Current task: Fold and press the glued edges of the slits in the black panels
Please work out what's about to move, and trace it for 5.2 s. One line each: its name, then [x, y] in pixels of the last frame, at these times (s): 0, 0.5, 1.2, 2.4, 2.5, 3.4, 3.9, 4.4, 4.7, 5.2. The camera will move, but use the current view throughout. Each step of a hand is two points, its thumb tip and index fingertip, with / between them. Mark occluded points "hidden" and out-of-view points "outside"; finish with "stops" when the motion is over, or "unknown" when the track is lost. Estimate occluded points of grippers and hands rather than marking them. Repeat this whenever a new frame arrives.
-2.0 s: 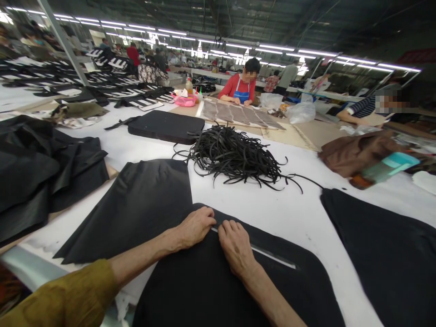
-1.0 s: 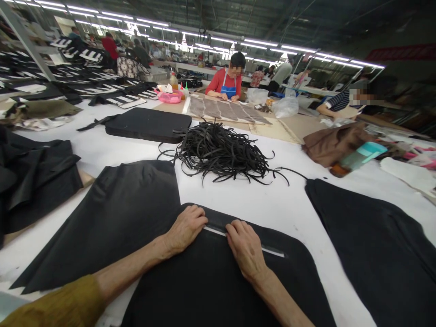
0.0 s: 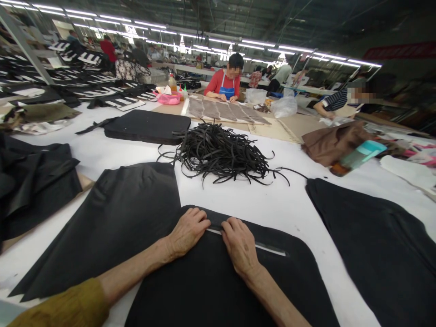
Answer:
black panel with slit: [226, 275] [227, 280] [228, 277] [230, 278] [230, 278] [235, 283] [236, 284] [236, 285] [233, 284] [231, 284]
left hand: [206, 225]/[208, 227] [207, 224]/[208, 227] [207, 220]/[207, 225] [207, 228]/[208, 233] [205, 229]/[209, 231] [202, 255]/[215, 243] [211, 252]/[229, 235] [217, 242]/[234, 231] [192, 235]/[203, 224] [220, 249]/[231, 237]
right hand: [225, 230]/[222, 230] [245, 239]/[242, 239] [249, 233]/[248, 240] [252, 234]/[248, 237] [252, 234]/[248, 237] [257, 235]/[251, 238] [254, 235]/[249, 238] [254, 236]/[250, 239] [252, 237]/[248, 240] [241, 230]/[237, 233]

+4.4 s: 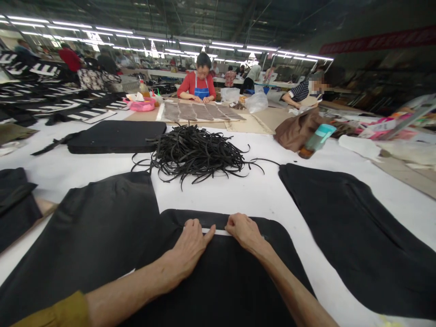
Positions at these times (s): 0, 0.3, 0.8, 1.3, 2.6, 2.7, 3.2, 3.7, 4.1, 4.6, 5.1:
left hand: [197, 239]/[214, 226] [171, 238]/[183, 225] [200, 245]/[210, 232] [199, 246]/[215, 229] [208, 243]/[218, 230] [209, 243]/[219, 228] [222, 239]/[237, 226] [222, 242]/[238, 226] [218, 257]/[241, 226] [217, 258]/[245, 224] [215, 246]/[236, 225]
right hand: [232, 226]/[230, 230] [230, 228]/[228, 232] [220, 224]/[217, 227] [235, 229]/[228, 218] [246, 223]/[244, 228] [246, 223]/[244, 227] [246, 224]/[243, 226] [248, 227]/[247, 224] [251, 224]/[252, 224] [256, 220]/[255, 220] [247, 224]/[251, 225]

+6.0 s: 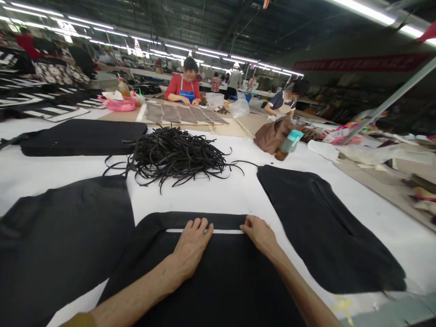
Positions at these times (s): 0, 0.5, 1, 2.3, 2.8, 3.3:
black panel with slit: [204, 276] [204, 273] [197, 272] [197, 275] [198, 274] [198, 269]
left hand: [201, 238]/[214, 226] [182, 273]/[189, 250] [180, 275]/[180, 242] [169, 268]/[177, 240] [188, 272]/[191, 231] [162, 254]/[154, 222]
right hand: [244, 226]/[248, 230] [226, 230]/[224, 233] [173, 226]/[172, 227] [208, 222]/[204, 217] [186, 262]/[189, 230] [233, 233]/[236, 216]

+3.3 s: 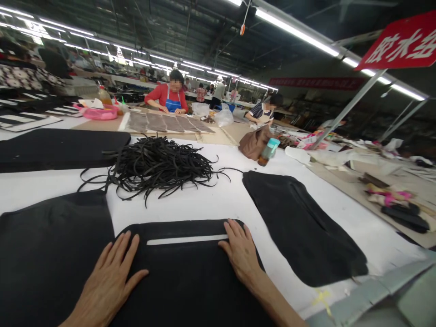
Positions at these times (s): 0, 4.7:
black panel with slit: [187, 283] [284, 233]
black panel with slit: [48, 259] [22, 266]
left hand: [147, 273]/[139, 238] outside
right hand: [221, 240]/[224, 223] [142, 250]/[118, 275]

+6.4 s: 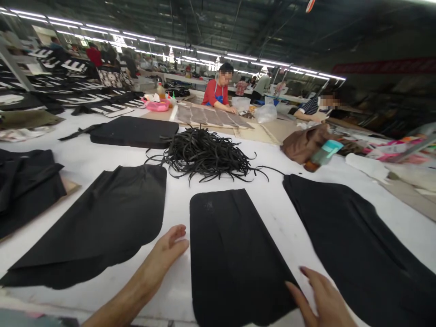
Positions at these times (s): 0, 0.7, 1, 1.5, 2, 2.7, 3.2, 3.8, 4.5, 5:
black panel with slit: [235, 239] [242, 251] [222, 259] [203, 254] [212, 260] [224, 261] [227, 260] [225, 269] [216, 292] [221, 288]
left hand: [190, 240]/[186, 228] [212, 215]/[208, 218] [201, 207]/[203, 207] [207, 203]/[210, 209] [224, 214]/[221, 235] [195, 200]/[199, 208] unknown

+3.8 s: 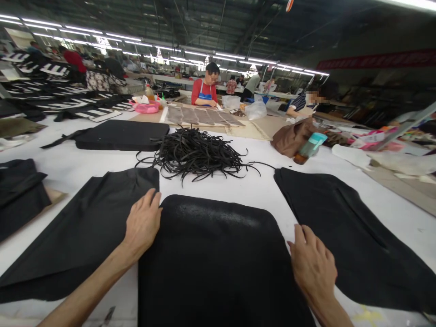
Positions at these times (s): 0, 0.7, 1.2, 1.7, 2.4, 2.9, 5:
black panel with slit: [219, 263] [212, 287] [217, 283] [221, 272] [206, 280] [206, 273] [208, 275]
left hand: [165, 210]/[167, 198] outside/[195, 294] [155, 320]/[177, 304] [167, 264]/[173, 259] [205, 224]/[200, 224] [203, 210]/[196, 219] unknown
right hand: [289, 240]/[291, 227] [249, 323]/[232, 302] unknown

